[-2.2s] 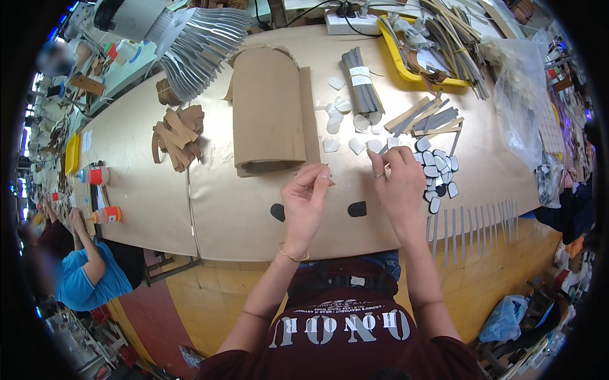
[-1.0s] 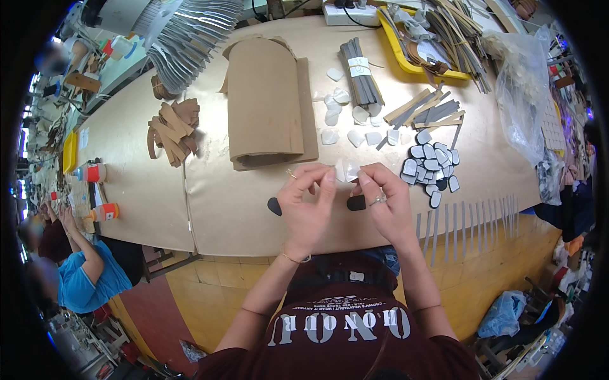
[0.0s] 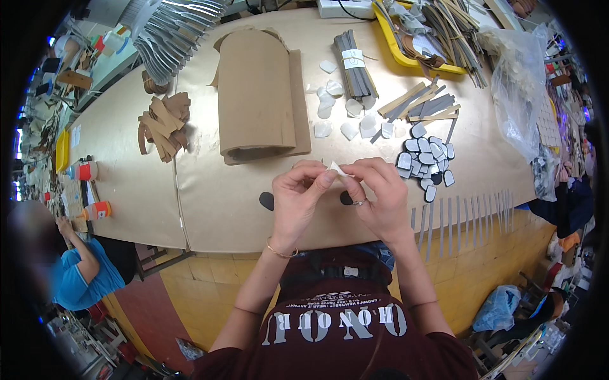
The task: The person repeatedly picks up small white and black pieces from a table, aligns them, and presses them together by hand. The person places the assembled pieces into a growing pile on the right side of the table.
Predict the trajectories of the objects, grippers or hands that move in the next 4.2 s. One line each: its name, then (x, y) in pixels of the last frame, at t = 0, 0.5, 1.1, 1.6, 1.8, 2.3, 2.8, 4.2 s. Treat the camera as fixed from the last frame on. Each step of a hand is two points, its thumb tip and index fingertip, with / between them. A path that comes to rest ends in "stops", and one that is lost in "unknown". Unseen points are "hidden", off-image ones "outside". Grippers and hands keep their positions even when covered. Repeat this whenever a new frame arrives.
black rounded piece: (346, 198) (346, 198) (346, 198) (348, 196) (349, 196) (349, 195) (350, 196) (403, 165)
white rounded piece: (336, 169) (361, 178) (356, 207) (352, 198) (353, 198) (352, 198) (352, 198) (404, 160)
left hand: (330, 175)/(331, 173) (340, 187)/(333, 174) (340, 219)/(339, 208) (340, 219)/(340, 206) (340, 219)/(340, 206) (339, 218)/(344, 201) (336, 218)/(344, 201) outside
right hand: (344, 178)/(347, 164) (366, 188)/(360, 184) (361, 209)/(365, 208) (358, 198)/(364, 201) (358, 197)/(364, 202) (357, 198)/(364, 202) (361, 200)/(366, 199) (367, 200)/(377, 188)

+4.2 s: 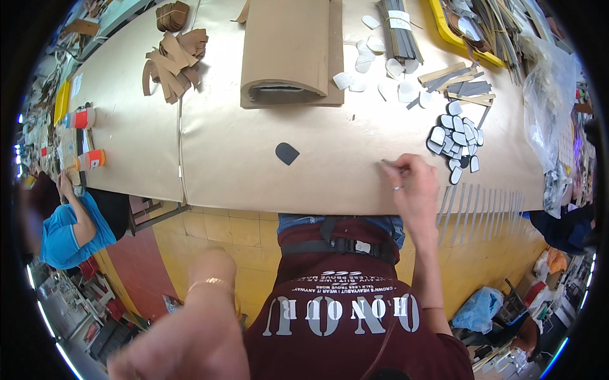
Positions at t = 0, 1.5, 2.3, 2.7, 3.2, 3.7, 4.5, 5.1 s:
black rounded piece: (286, 153) (286, 153) (286, 153) (286, 153) (368, 162) stops
white rounded piece: (342, 81) (342, 81) (385, 132) (379, 177) (383, 173) (370, 164) stops
right hand: (391, 169)/(403, 159) (353, 96)/(359, 75) (392, 132)/(400, 101) (383, 180)/(386, 161) (387, 171)/(389, 166) (374, 164)/(384, 148) stops

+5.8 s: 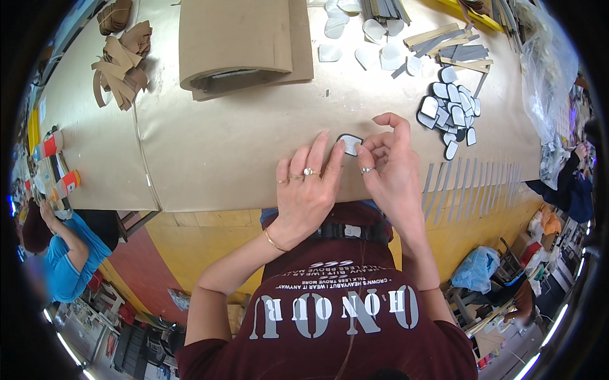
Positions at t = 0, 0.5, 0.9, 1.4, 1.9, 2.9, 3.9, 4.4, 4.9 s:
black rounded piece: (349, 144) (346, 142) (346, 143) (352, 177) (445, 118) (474, 106) stops
white rounded piece: (350, 144) (346, 142) (346, 143) (396, 129) (445, 118) (474, 106) stops
left hand: (331, 168)/(339, 144) (328, 170)/(343, 146) (334, 157)/(342, 133) (330, 188)/(344, 184) (327, 158)/(328, 138) (373, 168)/(374, 109) (419, 146)/(437, 104) (426, 132)/(434, 75) (345, 121)/(340, 79)
right hand: (365, 151)/(378, 120) (362, 159)/(360, 140) (363, 178)/(352, 149) (361, 186)/(371, 159) (450, 127)/(458, 120) (422, 131)/(441, 109) (438, 147)/(447, 138) (469, 125)/(476, 113) (415, 70)/(417, 66)

